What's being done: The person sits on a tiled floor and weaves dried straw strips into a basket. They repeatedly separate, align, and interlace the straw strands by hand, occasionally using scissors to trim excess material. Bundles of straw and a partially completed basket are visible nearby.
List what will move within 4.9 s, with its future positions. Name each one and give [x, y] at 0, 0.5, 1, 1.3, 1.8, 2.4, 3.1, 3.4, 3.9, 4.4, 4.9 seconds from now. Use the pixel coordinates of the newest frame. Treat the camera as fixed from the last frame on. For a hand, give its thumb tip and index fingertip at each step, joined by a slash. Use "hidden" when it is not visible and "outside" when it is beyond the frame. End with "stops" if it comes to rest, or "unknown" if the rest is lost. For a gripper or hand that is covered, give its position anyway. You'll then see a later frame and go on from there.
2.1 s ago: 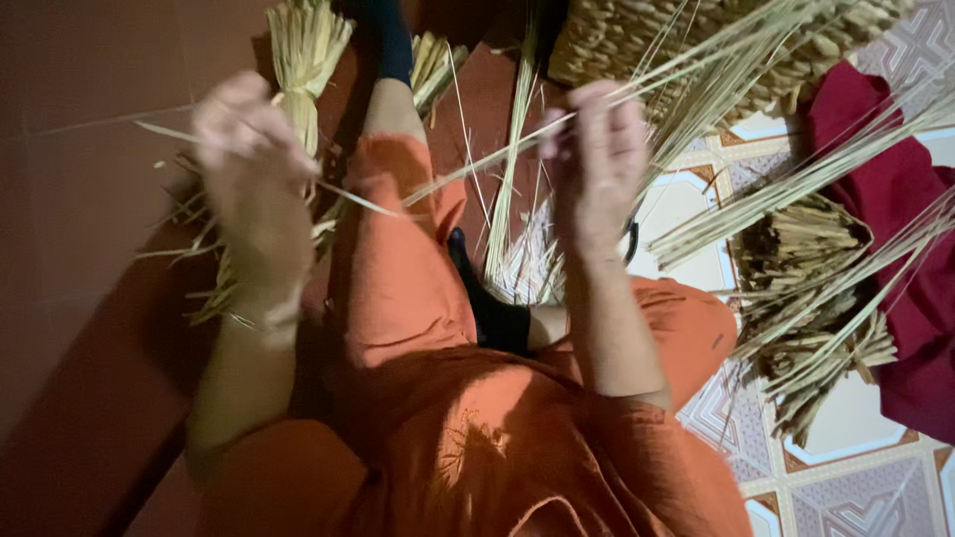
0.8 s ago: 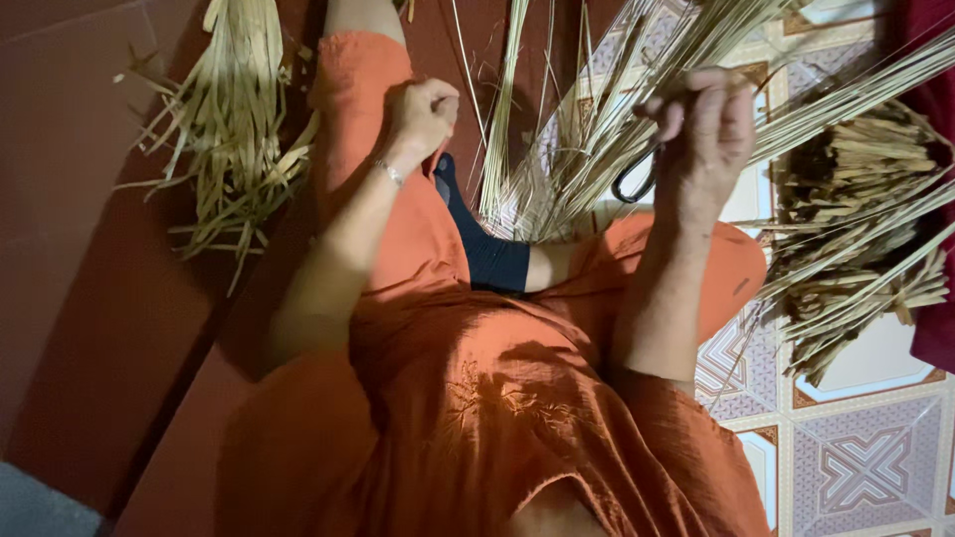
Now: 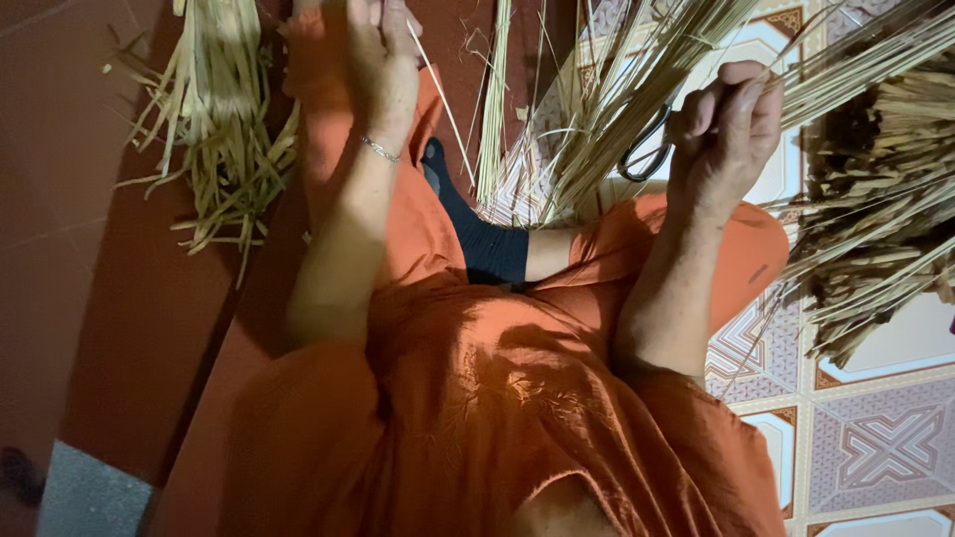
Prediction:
bundle of thin pale straw strips: [497, 82] [497, 82] [497, 82] [510, 27] outside [627, 38] [651, 24] [743, 46] [793, 23] [824, 29] [768, 51]
few long straw strands: [776, 67] [855, 86] [849, 79] [852, 78] [801, 72] [626, 60] [649, 53] outside outside [851, 122] hidden
single straw strip: [430, 72] [530, 47] hidden hidden hidden hidden hidden hidden hidden hidden hidden
left hand: outside [524, 67]/[530, 62] [513, 60]/[492, 54] [490, 45]/[485, 49] [502, 72]/[493, 60] [533, 79]/[538, 74] [554, 88]/[570, 85] [570, 116]/[571, 120] [568, 113]/[578, 102] [566, 120]/[578, 112] [557, 117]/[574, 112]
right hand: [758, 87]/[727, 84] [831, 100]/[810, 85] [829, 91]/[808, 76] [827, 89]/[806, 74] [761, 95]/[740, 79] [617, 92]/[601, 73] [633, 89]/[616, 69] outside outside [834, 125]/[836, 126] [828, 124]/[841, 127]

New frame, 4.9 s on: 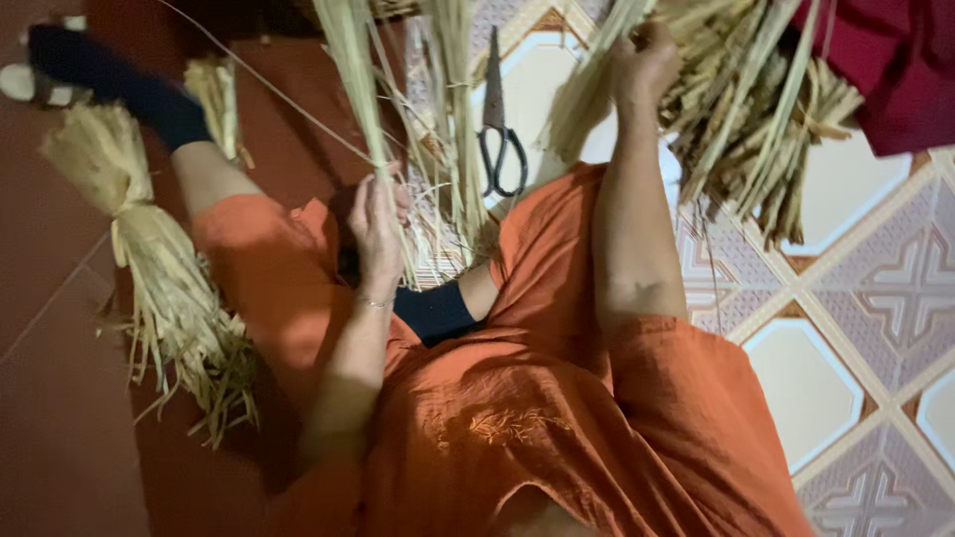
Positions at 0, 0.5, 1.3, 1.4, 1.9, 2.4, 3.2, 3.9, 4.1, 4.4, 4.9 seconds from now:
bundle of thin pale straw strips: [363, 101] [401, 71] [309, 119] [307, 130] [337, 127] [309, 130] [395, 102] [346, 139] [312, 156] [290, 181] [265, 190]
loose sheaf of straw strips: [457, 97] [457, 97] [457, 97] [457, 97] [436, 93] [440, 90] [442, 92] hidden hidden hidden hidden
left hand: [383, 182]/[397, 169] [392, 181]/[403, 172] [342, 166]/[358, 161] [332, 160]/[349, 159] [382, 154]/[350, 139] [353, 161]/[348, 153] [421, 137]/[400, 98] [382, 141]/[392, 144] [361, 166]/[368, 166] [347, 191]/[360, 196] [324, 197]/[338, 202]
right hand: [626, 38]/[638, 33] outside outside [507, 29]/[506, 19] [417, 148]/[456, 80] [423, 135]/[421, 120] [427, 152]/[430, 126] [445, 147]/[441, 128] [435, 135]/[441, 130] [384, 170]/[428, 134] [389, 179]/[414, 108]

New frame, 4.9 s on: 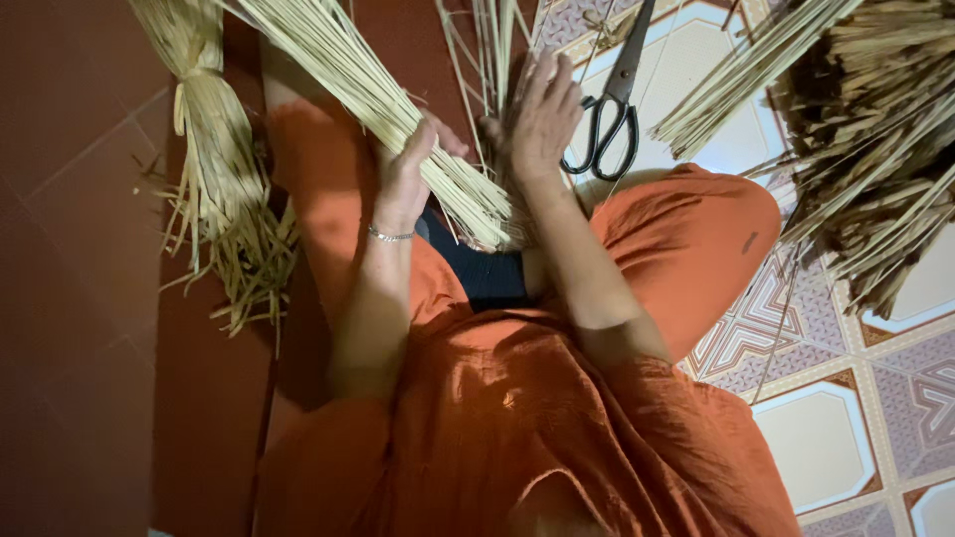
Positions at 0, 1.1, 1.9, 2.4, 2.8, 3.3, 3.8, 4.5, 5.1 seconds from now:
bundle of thin pale straw strips: [373, 98] [438, 87] [433, 86] [437, 85] [426, 86] [407, 94] [406, 91] [473, 23] [588, 3]
left hand: [431, 125]/[440, 135] [481, 113]/[476, 108] [480, 113]/[473, 106] [483, 115]/[475, 105] [474, 117]/[471, 114] [452, 111]/[454, 114] [457, 107]/[454, 98] [530, 67]/[529, 46] [556, 111]/[555, 107]
right hand: [488, 124]/[549, 56] [495, 135]/[487, 122] [502, 125]/[503, 125] [492, 127]/[492, 119] [484, 134]/[484, 131] [488, 127]/[494, 110] [487, 118]/[488, 117] [572, 109]/[597, 20] [524, 121]/[578, 16]

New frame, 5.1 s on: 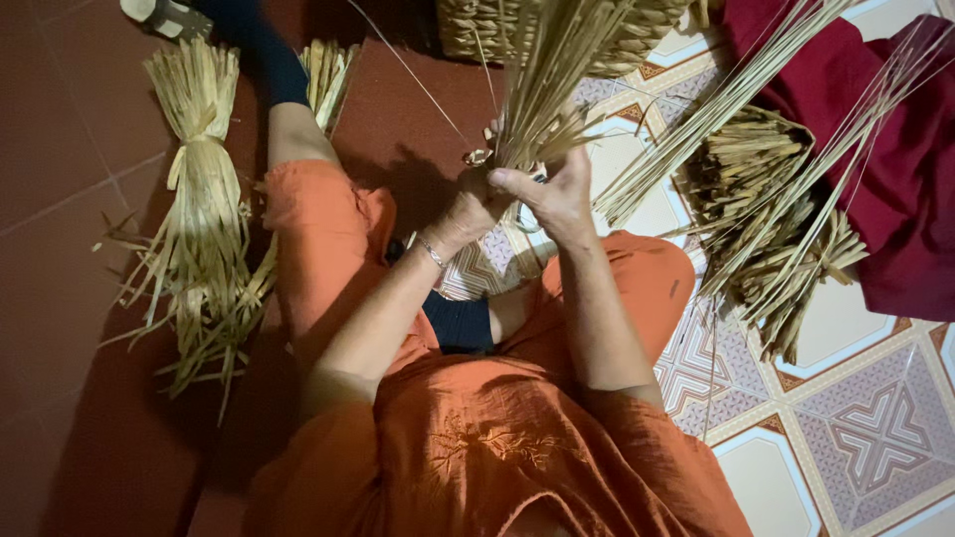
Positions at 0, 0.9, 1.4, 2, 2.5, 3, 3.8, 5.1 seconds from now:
black-handled scissors: [528, 213] [528, 213] [528, 213] [528, 213] [528, 213] [528, 213] [560, 177] [517, 225]
bundle of thin pale straw strips: [537, 107] [554, 120] [554, 124] [529, 125] [500, 128] [493, 125] [469, 116] [472, 121]
left hand: [516, 184]/[516, 182] [541, 209]/[542, 199] [516, 214]/[530, 196] [527, 209]/[529, 197] [493, 181]/[497, 202] [488, 176]/[489, 179] [469, 168]/[467, 182] [468, 183]/[474, 189]
right hand: [493, 178]/[531, 113] [549, 137]/[543, 123] [581, 125]/[611, 103] [625, 128]/[620, 128] [602, 139]/[595, 140] [610, 141]/[607, 128] [546, 207]/[567, 192] [533, 246]/[490, 219]

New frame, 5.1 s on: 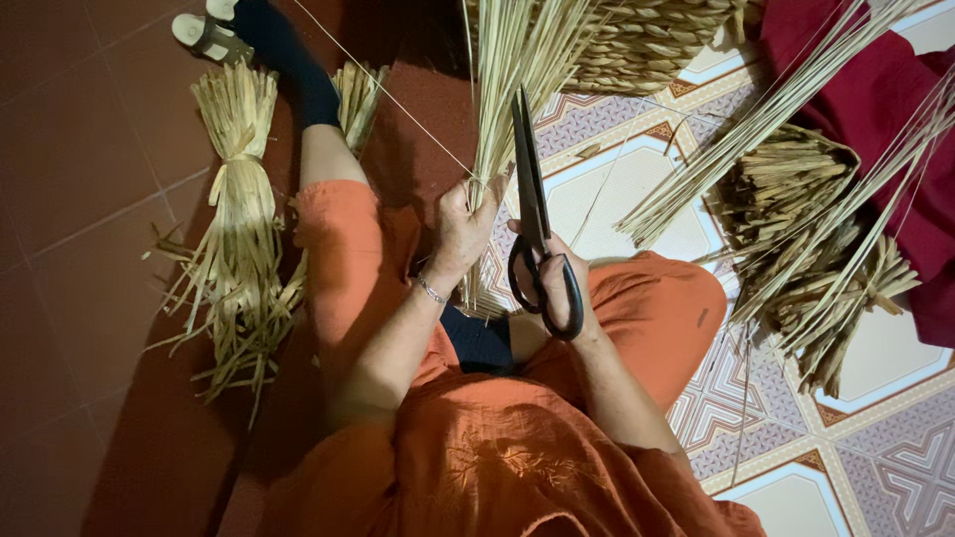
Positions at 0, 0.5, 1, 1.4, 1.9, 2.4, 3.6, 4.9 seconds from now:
black-handled scissors: [537, 236] [566, 235] [553, 196] [553, 206] [559, 200] stops
bundle of thin pale straw strips: [495, 127] [496, 126] [479, 139] [484, 140] [502, 140] [490, 141] [534, 169] [523, 172]
left hand: [491, 188]/[496, 194] [495, 183]/[502, 181] [485, 168]/[500, 187] [489, 172]/[506, 183] [506, 185]/[510, 206] [505, 185]/[501, 191] [520, 226]/[516, 219] [532, 214]/[541, 205]
right hand: [555, 253]/[512, 224] [577, 261]/[547, 222] [548, 222]/[565, 198] [554, 217]/[566, 211] [549, 142]/[547, 142] [658, 158]/[663, 152] [544, 170]/[527, 164] [592, 173]/[595, 171]

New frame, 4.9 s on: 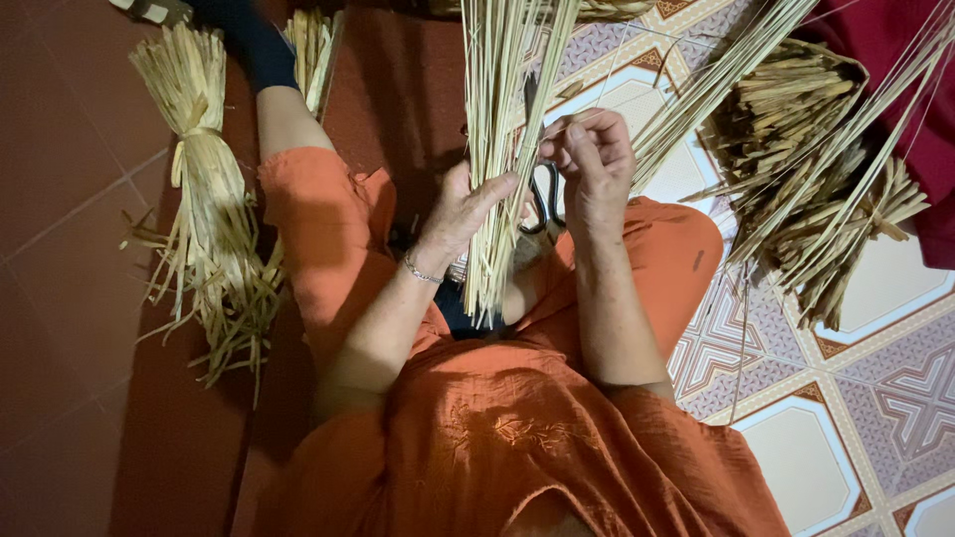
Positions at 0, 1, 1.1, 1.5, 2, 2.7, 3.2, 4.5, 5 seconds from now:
bundle of thin pale straw strips: [501, 131] [499, 132] [500, 133] [504, 136] [503, 133] [457, 104] [449, 115] [328, 103] [254, 97]
left hand: [514, 177]/[524, 166] [509, 180]/[509, 172] [511, 181]/[512, 170] [507, 186]/[522, 175] [511, 193]/[515, 187] [479, 102]/[488, 97] [472, 96]/[479, 85] [287, 51]/[315, 66] [220, 67]/[242, 55]
right hand: [577, 127]/[580, 125] [565, 127]/[564, 131] [565, 127]/[564, 132] [566, 122]/[565, 124] [551, 110]/[552, 114] [490, 202]/[499, 108] [488, 181]/[476, 158] [535, 145]/[524, 155] [711, 109]/[692, 102]

